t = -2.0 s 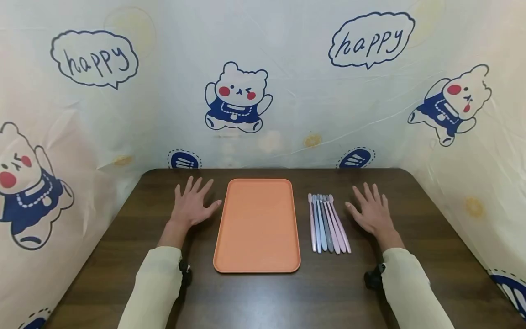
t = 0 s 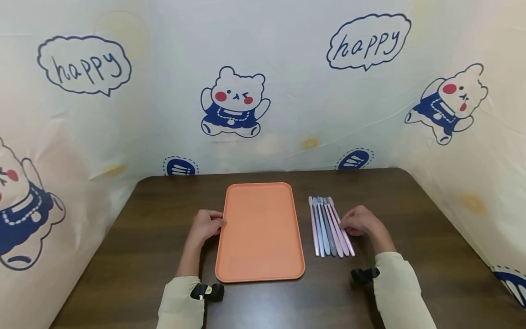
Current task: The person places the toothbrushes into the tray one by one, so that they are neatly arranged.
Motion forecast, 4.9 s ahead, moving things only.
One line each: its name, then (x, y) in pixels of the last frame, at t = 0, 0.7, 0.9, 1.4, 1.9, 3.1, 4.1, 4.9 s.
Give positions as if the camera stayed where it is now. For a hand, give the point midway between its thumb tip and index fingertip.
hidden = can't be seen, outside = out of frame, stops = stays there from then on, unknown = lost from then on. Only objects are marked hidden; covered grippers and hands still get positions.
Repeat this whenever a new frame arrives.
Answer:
slim pink toothbrush: (342, 227) (344, 225) (345, 224) (342, 218) (334, 212) (311, 210) (295, 209) (287, 209)
right hand: (334, 227) (335, 225) (337, 222) (335, 215) (326, 208) (304, 205) (289, 206) (281, 207)

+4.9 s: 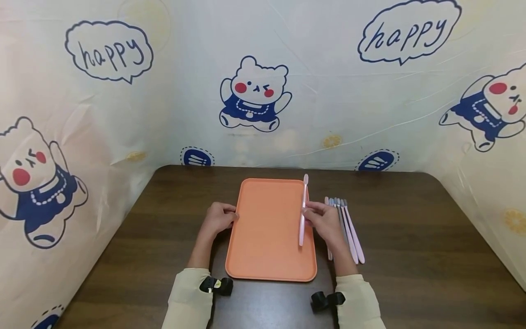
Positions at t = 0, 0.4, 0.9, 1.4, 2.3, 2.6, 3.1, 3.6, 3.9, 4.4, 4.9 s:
slim pink toothbrush: (303, 210) (298, 212) (293, 214) (285, 218) (278, 219) (275, 219) (271, 220) (268, 221) (264, 221) (258, 222) (253, 223)
right hand: (297, 207) (291, 209) (285, 212) (278, 216) (270, 217) (267, 217) (263, 218) (260, 219) (256, 218) (250, 219) (244, 220)

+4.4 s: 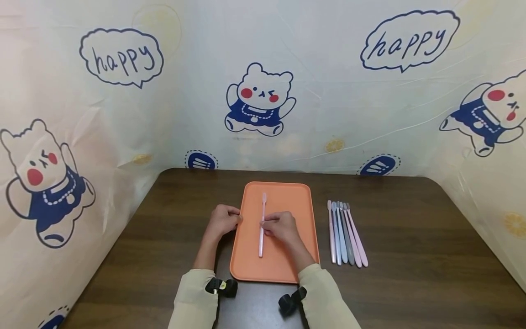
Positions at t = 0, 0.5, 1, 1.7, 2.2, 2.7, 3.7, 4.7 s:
right hand: (254, 222) (248, 222) (246, 222) (249, 221) (257, 216) (270, 215) (287, 217) (332, 215)

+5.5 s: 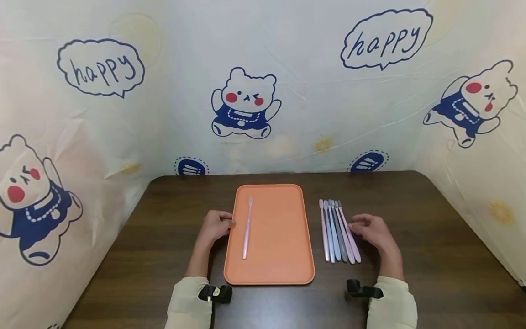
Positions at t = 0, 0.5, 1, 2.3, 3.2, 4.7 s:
thick-handled pink toothbrush with gray bristles: (348, 231) (349, 233) (353, 233) (355, 230) (354, 222) (329, 211)
right hand: (345, 224) (345, 230) (347, 231) (348, 234) (348, 223) (321, 211)

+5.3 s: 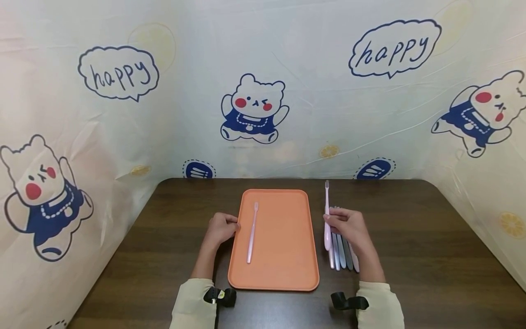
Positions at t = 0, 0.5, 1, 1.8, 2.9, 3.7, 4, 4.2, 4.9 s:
thick-handled pink toothbrush with gray bristles: (327, 217) (321, 217) (314, 218) (305, 221) (300, 224) (294, 226) (291, 227) (289, 228) (282, 227)
right hand: (319, 215) (312, 216) (305, 218) (297, 221) (293, 223) (286, 224) (282, 227) (281, 227) (273, 227)

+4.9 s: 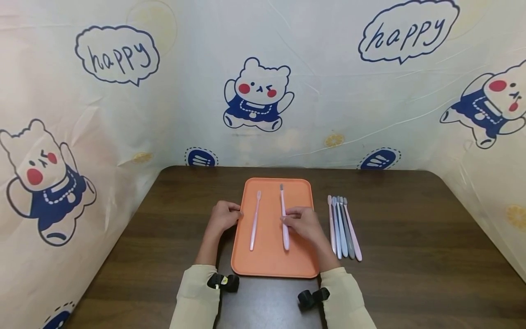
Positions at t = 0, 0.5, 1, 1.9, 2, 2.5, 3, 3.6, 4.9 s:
thick-handled pink toothbrush with gray bristles: (284, 218) (276, 220) (269, 221) (265, 221) stops
right hand: (276, 217) (267, 219) (260, 220) (254, 220) (254, 220) (254, 221) (255, 219) (263, 215) (282, 214)

